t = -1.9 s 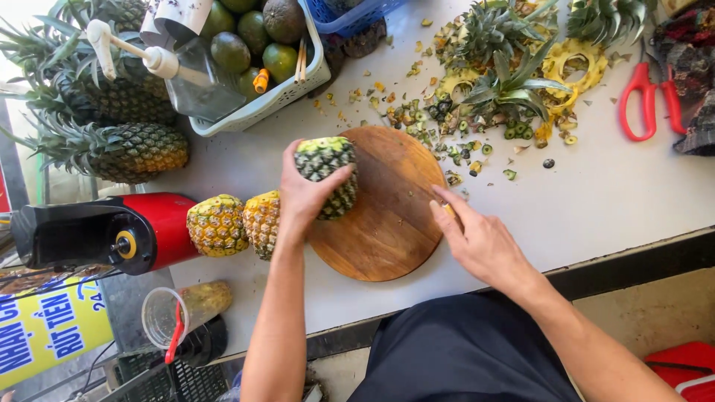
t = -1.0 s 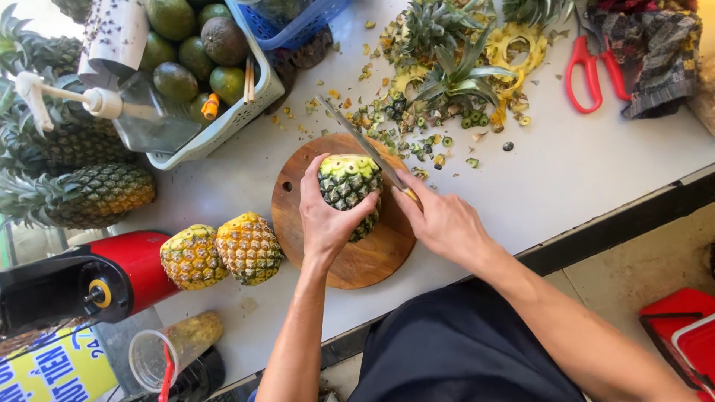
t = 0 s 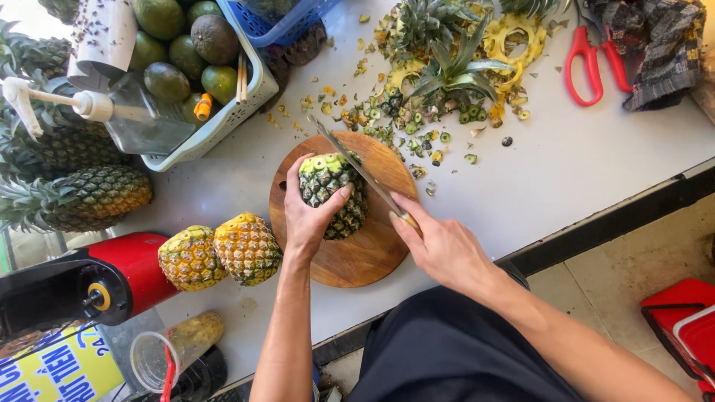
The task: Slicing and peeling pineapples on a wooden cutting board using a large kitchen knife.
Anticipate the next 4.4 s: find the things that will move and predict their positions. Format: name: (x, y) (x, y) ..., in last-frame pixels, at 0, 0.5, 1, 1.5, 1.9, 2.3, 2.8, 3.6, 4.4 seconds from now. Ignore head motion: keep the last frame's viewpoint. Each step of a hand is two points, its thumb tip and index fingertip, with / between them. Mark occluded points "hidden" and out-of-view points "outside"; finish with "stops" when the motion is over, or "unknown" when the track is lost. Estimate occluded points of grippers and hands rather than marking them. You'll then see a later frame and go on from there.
large kitchen knife: (366, 176) (359, 178) (344, 183) (353, 186) (347, 183) (334, 169) (361, 193) (356, 187) (377, 157)
dark green trimmed pineapple: (333, 195) (321, 197) (314, 199) (316, 201) (317, 200) (315, 199) (317, 199) (317, 201) (218, 349)
left hand: (350, 194)/(312, 158) (318, 191)/(298, 156) (333, 184)/(287, 160) (340, 182)/(286, 160) (341, 180)/(291, 162) (339, 182)/(287, 161) (325, 189)/(293, 159) (313, 199)/(293, 161) (214, 343)/(183, 311)
right hand: (397, 221)/(395, 190) (391, 216)/(391, 202) (385, 229)/(385, 197) (394, 233)/(394, 197) (388, 231)/(389, 196) (377, 218)/(376, 183) (397, 237)/(395, 202) (385, 228)/(384, 211) (411, 190)/(409, 184)

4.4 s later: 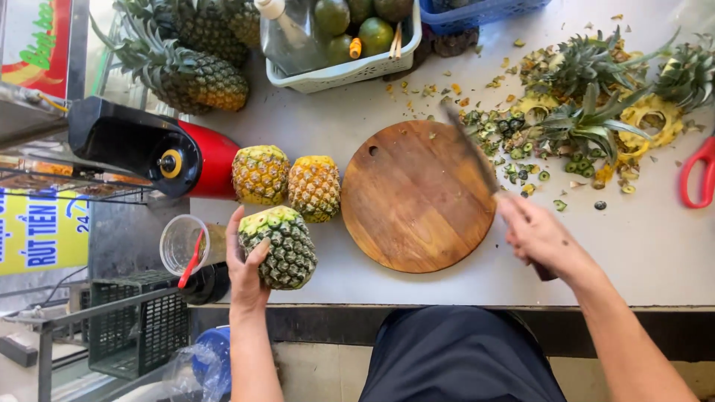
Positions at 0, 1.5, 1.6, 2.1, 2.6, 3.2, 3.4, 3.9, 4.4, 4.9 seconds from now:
large kitchen knife: (480, 162) (494, 178) (516, 163) (548, 161) (495, 195) (532, 82) (506, 104) (512, 159) (472, 161) (467, 162)
green and orange pineapple: (209, 84) (214, 78) (215, 77) (215, 83) (359, 77) (438, 110) (437, 100) (436, 163) (438, 172) (437, 172)
left hand: (264, 245)/(241, 206) (239, 56)/(211, 108) (237, 53)/(203, 106) (234, 64)/(207, 105) (388, 97)/(319, 39) (458, 148)/(432, 67) (442, 139)/(430, 57) (446, 198)/(426, 127) (453, 208)/(433, 134) (456, 211)/(433, 137)
right hand: (501, 203)/(491, 200) (528, 230)/(525, 214) (539, 218)/(537, 218) (569, 223)/(569, 212) (534, 241)/(531, 241) (537, 174)/(533, 148) (521, 182)/(521, 158) (527, 230)/(525, 210) (498, 224)/(498, 202) (494, 220)/(496, 200)

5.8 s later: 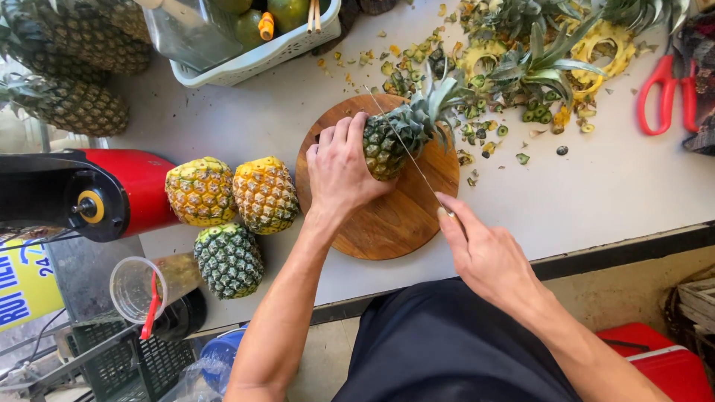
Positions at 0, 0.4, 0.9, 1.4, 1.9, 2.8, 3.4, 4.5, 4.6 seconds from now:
large kitchen knife: (416, 164) (421, 172) (411, 165) (484, 95) (491, 106) (400, 155) (406, 156) (414, 181) (403, 157)
green and orange pineapple: (375, 148) (374, 153) (372, 154) (364, 165) (354, 173) (372, 157) stops
left hand: (389, 179)/(359, 113) (385, 189)/(364, 116) (387, 183)/(362, 117) (375, 198)/(368, 127) (380, 177)/(344, 123) (396, 191)/(362, 122) (389, 191)/(366, 121) stops
right hand: (445, 218)/(441, 193) (449, 230)/(446, 203) (433, 215)/(433, 193) (498, 153)/(497, 146) (509, 170)/(510, 156) (435, 215)/(433, 186) (437, 212)/(432, 183) (439, 232)/(435, 203) (427, 209)/(425, 188)

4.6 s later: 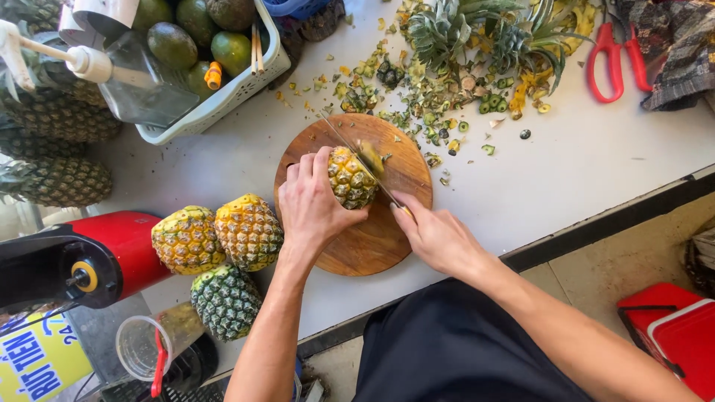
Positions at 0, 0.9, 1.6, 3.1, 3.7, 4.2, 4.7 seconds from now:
large kitchen knife: (371, 171) (415, 184) (385, 179) (376, 184) (429, 127) (395, 170) (396, 181)
green and orange pineapple: (344, 180) (340, 174) (340, 174) (323, 186) (280, 178) (359, 172) (353, 176)
left hand: (362, 209)/(328, 148) (364, 202)/(315, 140) (369, 189)/(311, 143) (336, 190)/(304, 143) (304, 178)/(241, 140) (381, 193)/(331, 131) (373, 192)/(325, 132)
right hand: (403, 218)/(401, 196) (431, 210)/(430, 183) (421, 231)/(418, 200) (406, 229)/(400, 205) (455, 185)/(451, 174) (432, 230)/(432, 196) (441, 245)/(438, 206)

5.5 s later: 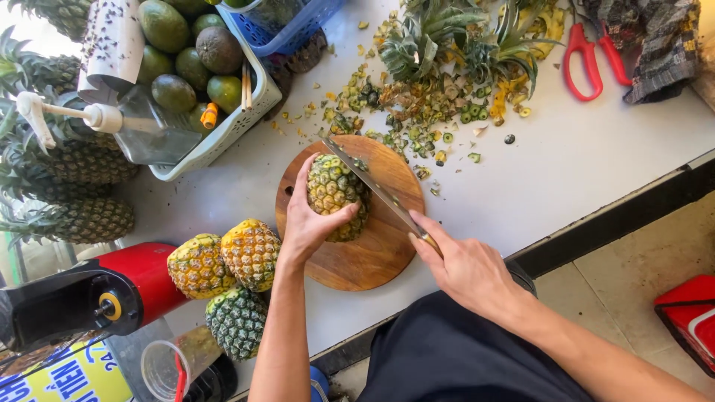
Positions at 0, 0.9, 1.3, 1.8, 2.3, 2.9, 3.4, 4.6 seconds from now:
large kitchen knife: (378, 190) (372, 181) (405, 146) (367, 188) (374, 197) (343, 165) (371, 192) (371, 184)
green and orange pineapple: (337, 197) (334, 198) (290, 199) (338, 193) (335, 201) (329, 201) (324, 203) (341, 197)
left hand: (355, 209)/(315, 154) (342, 209)/(314, 154) (276, 189)/(264, 164) (361, 194)/(308, 161) (357, 203)/(311, 164) (346, 204)/(307, 162) (331, 204)/(307, 165) (364, 188)/(314, 164)
right hand: (417, 241)/(416, 209) (392, 210)/(390, 190) (436, 201)/(437, 186) (410, 240)/(408, 206) (414, 243)/(411, 205) (388, 213)/(382, 187) (399, 226)/(395, 203) (415, 237)/(412, 197)

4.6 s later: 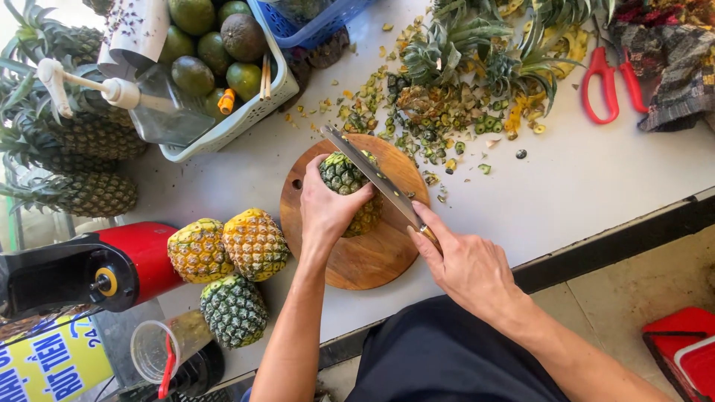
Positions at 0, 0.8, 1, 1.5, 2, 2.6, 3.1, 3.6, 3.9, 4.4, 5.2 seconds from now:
large kitchen knife: (380, 182) (382, 184) (366, 190) (353, 176) (368, 189) (422, 134) (404, 177) (408, 142) (406, 177) (374, 170) (374, 160)
green and orange pineapple: (347, 192) (338, 197) (332, 198) (332, 200) (331, 203) (321, 214) (339, 221) (348, 174) (346, 177) (349, 178) (353, 183)
left hand: (372, 185)/(324, 157) (344, 198)/(320, 158) (332, 198)/(317, 160) (334, 200)/(321, 161) (328, 206)/(319, 164) (296, 217)/(281, 217) (368, 230)/(289, 196) (361, 175)/(315, 156) (362, 176)/(313, 153) (373, 180)/(321, 152) (373, 185)/(325, 148)
right hand: (418, 238)/(419, 200) (417, 231)/(415, 205) (406, 245)/(405, 210) (392, 228)/(390, 195) (405, 242)/(403, 214) (444, 179)/(448, 170) (435, 222)/(439, 205) (431, 212)/(439, 170) (424, 216)/(424, 180) (419, 229)/(420, 195) (410, 211)/(412, 182)

